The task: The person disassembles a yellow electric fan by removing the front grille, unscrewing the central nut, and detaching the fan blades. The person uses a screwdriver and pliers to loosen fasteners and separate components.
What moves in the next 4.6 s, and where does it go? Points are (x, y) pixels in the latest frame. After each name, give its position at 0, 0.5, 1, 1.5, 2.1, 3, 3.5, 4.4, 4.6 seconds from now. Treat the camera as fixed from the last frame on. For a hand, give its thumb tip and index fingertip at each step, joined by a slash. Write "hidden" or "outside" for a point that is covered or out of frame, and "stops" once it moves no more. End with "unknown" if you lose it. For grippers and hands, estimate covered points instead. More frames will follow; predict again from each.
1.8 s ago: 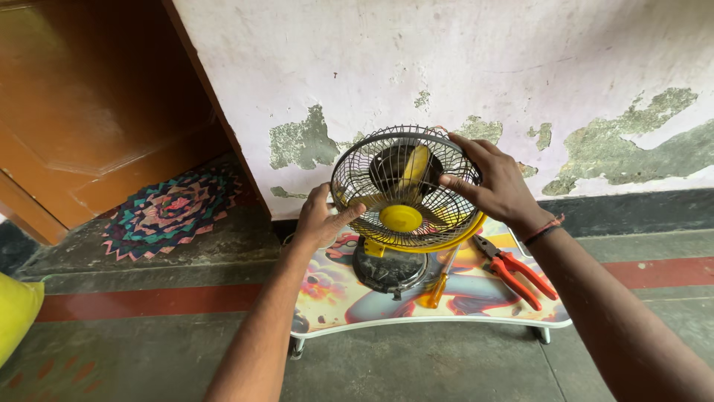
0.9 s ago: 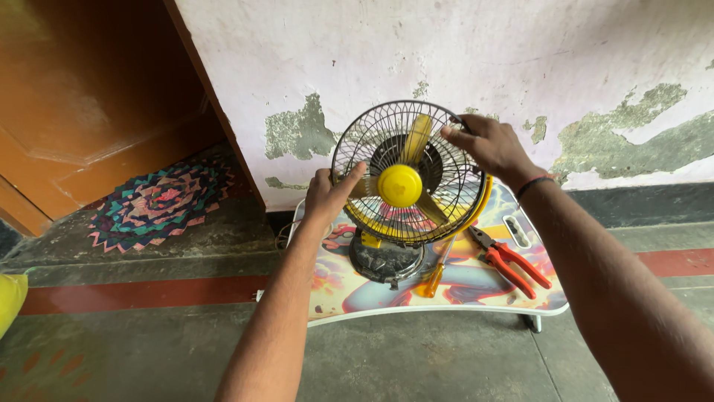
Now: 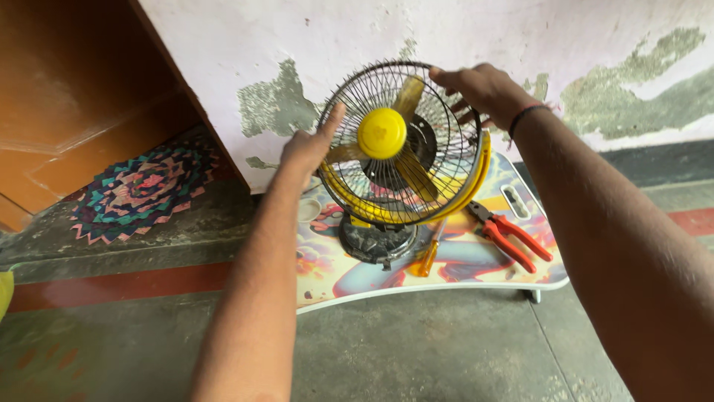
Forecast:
yellow table fan with black wire grille: (397, 160) (397, 161) (388, 162) (370, 171) (359, 176) (354, 181) stops
left hand: (342, 109)/(307, 139) (338, 113)/(317, 144) (331, 126)/(334, 154) (342, 204)/(316, 194) (330, 216)/(287, 183) (332, 133)/(288, 100) (308, 131)/(287, 119) (294, 127)/(294, 132) (296, 131)/(282, 136)
right hand: (433, 72)/(443, 91) (435, 75)/(466, 71) (438, 191)/(472, 139) (423, 152)/(449, 108) (421, 142)/(433, 133) (422, 176)/(410, 193) (420, 160)/(419, 185) (413, 212)/(420, 184) (390, 215)/(414, 176)

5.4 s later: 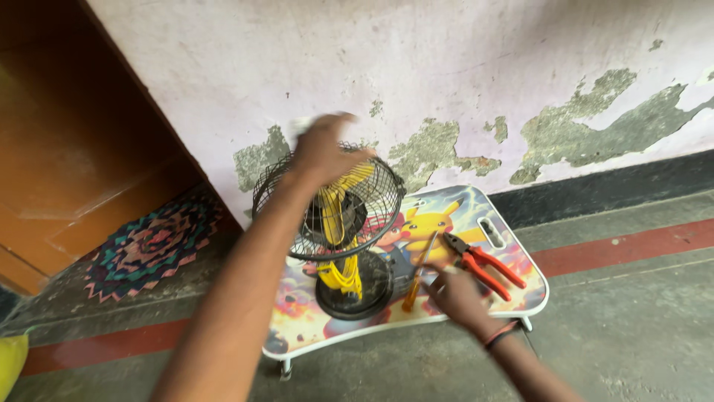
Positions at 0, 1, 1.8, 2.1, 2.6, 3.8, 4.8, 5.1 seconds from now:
screwdriver with orange-yellow handle: (418, 276) (459, 228) (448, 247) (451, 245) (448, 249) (432, 250) stops
left hand: (370, 158)/(350, 119) (399, 176)/(394, 177) (393, 172)/(386, 169) (392, 170)/(388, 170) (395, 170)/(390, 169) (391, 171)/(390, 168) (385, 170)/(381, 171) (391, 173)/(388, 169)
right hand: (420, 283)/(419, 267) (464, 249)/(457, 221) (468, 274)/(451, 249) (475, 266)/(455, 241) (464, 261)/(442, 266) (442, 257)/(428, 251) (429, 250)/(424, 255) (431, 240)/(415, 250)

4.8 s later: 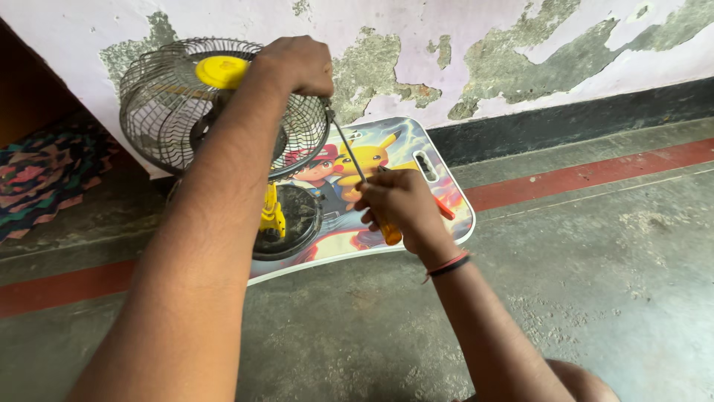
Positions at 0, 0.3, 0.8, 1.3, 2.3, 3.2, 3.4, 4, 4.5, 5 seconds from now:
screwdriver with orange-yellow handle: (364, 181) (366, 183) (354, 193) (367, 188) (379, 179) (383, 194) stops
left hand: (316, 90)/(311, 91) (323, 93)/(320, 89) (318, 94)/(314, 95) (320, 93)/(315, 98) (337, 126)/(344, 120) (317, 95)/(318, 93) (316, 93)/(314, 96) (320, 97)/(322, 99) stops
right hand: (367, 184)/(361, 191) (369, 173)/(351, 186) (335, 191)/(344, 197) (359, 178)/(353, 188) (373, 148)/(352, 158) (393, 204)/(382, 188) (394, 207)/(378, 187) (401, 204)/(382, 186) (399, 203)/(380, 189) (393, 203)/(376, 184)

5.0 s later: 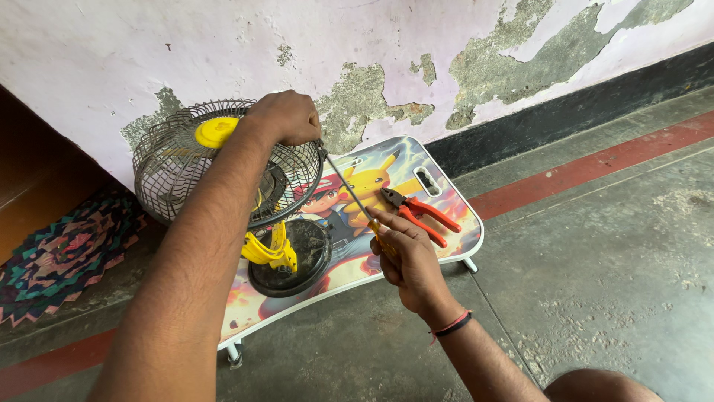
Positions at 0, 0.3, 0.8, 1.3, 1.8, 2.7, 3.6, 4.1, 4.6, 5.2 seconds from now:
screwdriver with orange-yellow handle: (371, 221) (371, 221) (368, 217) (367, 216) (356, 220) (363, 219) (367, 210) (383, 225) (375, 223) (375, 215)
left hand: (308, 136)/(311, 137) (307, 136)/(314, 133) (303, 134)/(300, 140) (300, 133)/(301, 138) (294, 133)/(297, 137) (294, 136)/(295, 140) (294, 136)/(296, 141) (310, 135)/(296, 137) (310, 133)/(305, 132) (311, 135)/(310, 131)
right hand: (384, 228)/(368, 211) (382, 230)/(366, 210) (385, 218)/(363, 220) (386, 216)/(361, 210) (368, 230)/(358, 220) (362, 235)/(367, 208) (397, 227)/(369, 203) (394, 245)/(384, 219) (386, 241)/(373, 216) (399, 223)/(391, 228)

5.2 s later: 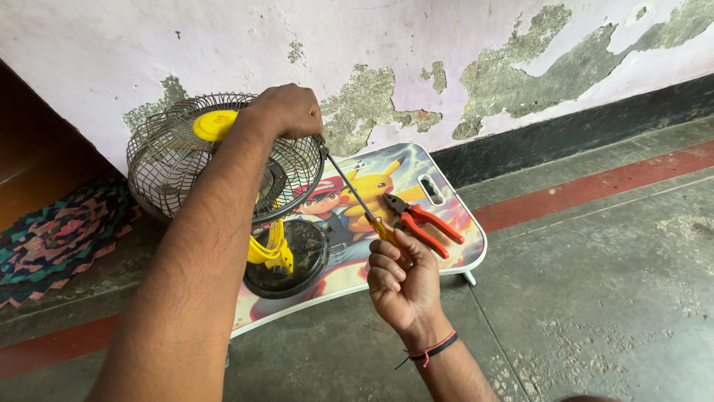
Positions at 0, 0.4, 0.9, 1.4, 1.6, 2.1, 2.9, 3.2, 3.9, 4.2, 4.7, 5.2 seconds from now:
screwdriver with orange-yellow handle: (375, 221) (355, 221) (356, 227) (358, 219) (356, 228) (357, 232) (355, 231) (344, 236) (339, 227) (344, 230) (353, 227) (355, 228)
left hand: (314, 135)/(314, 130) (307, 128)/(306, 126) (302, 132)/(301, 134) (302, 131)/(308, 130) (300, 131)/(306, 132) (302, 130)/(308, 129) (298, 132)/(302, 131) (297, 132)/(304, 130) (296, 135)/(301, 140) stops
right hand: (399, 231)/(390, 235) (364, 243)/(373, 210) (363, 237)/(353, 234) (389, 235)/(362, 207) (365, 239)/(360, 221) (380, 230)/(365, 244) (356, 245)/(353, 253) (359, 232)/(333, 241) (351, 218)/(331, 226) (343, 234)/(350, 240) (356, 208)/(340, 219) (350, 208)/(341, 217)

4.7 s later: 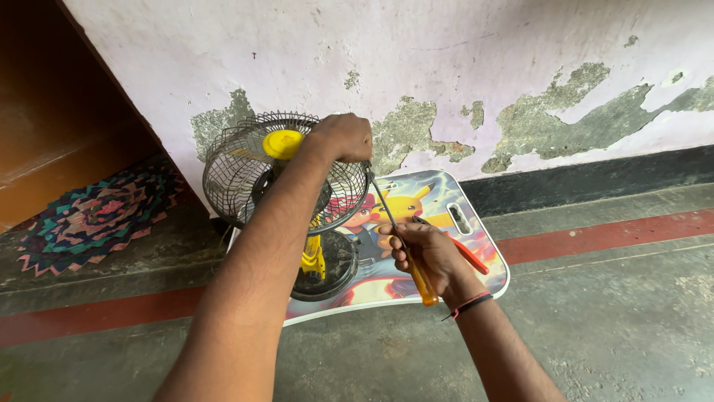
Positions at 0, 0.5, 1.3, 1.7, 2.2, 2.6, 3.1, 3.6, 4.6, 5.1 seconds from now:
yellow table fan with black wire grille: (292, 199) (292, 200) (295, 199) (295, 198) (300, 194) (298, 198) (298, 198) (310, 190) (308, 191) (301, 188)
screwdriver with orange-yellow handle: (402, 242) (398, 243) (397, 246) (411, 254) (389, 259) (371, 283) stops
left hand: (355, 151)/(354, 156) (352, 151)/(353, 157) (353, 151)/(354, 157) (355, 153)/(354, 159) (367, 156)/(366, 159) (359, 153)/(363, 155) (318, 227)/(270, 165) (252, 206)/(230, 162) (327, 217)/(330, 220) (326, 219)/(328, 217)
right hand: (401, 225)/(385, 233) (392, 224)/(382, 231) (382, 226)/(394, 232) (395, 227)/(405, 239) (386, 234)/(386, 234) (392, 140)/(378, 137) (367, 155)/(365, 152) (354, 214)/(358, 189) (355, 211)/(360, 209) (318, 149)/(328, 116)

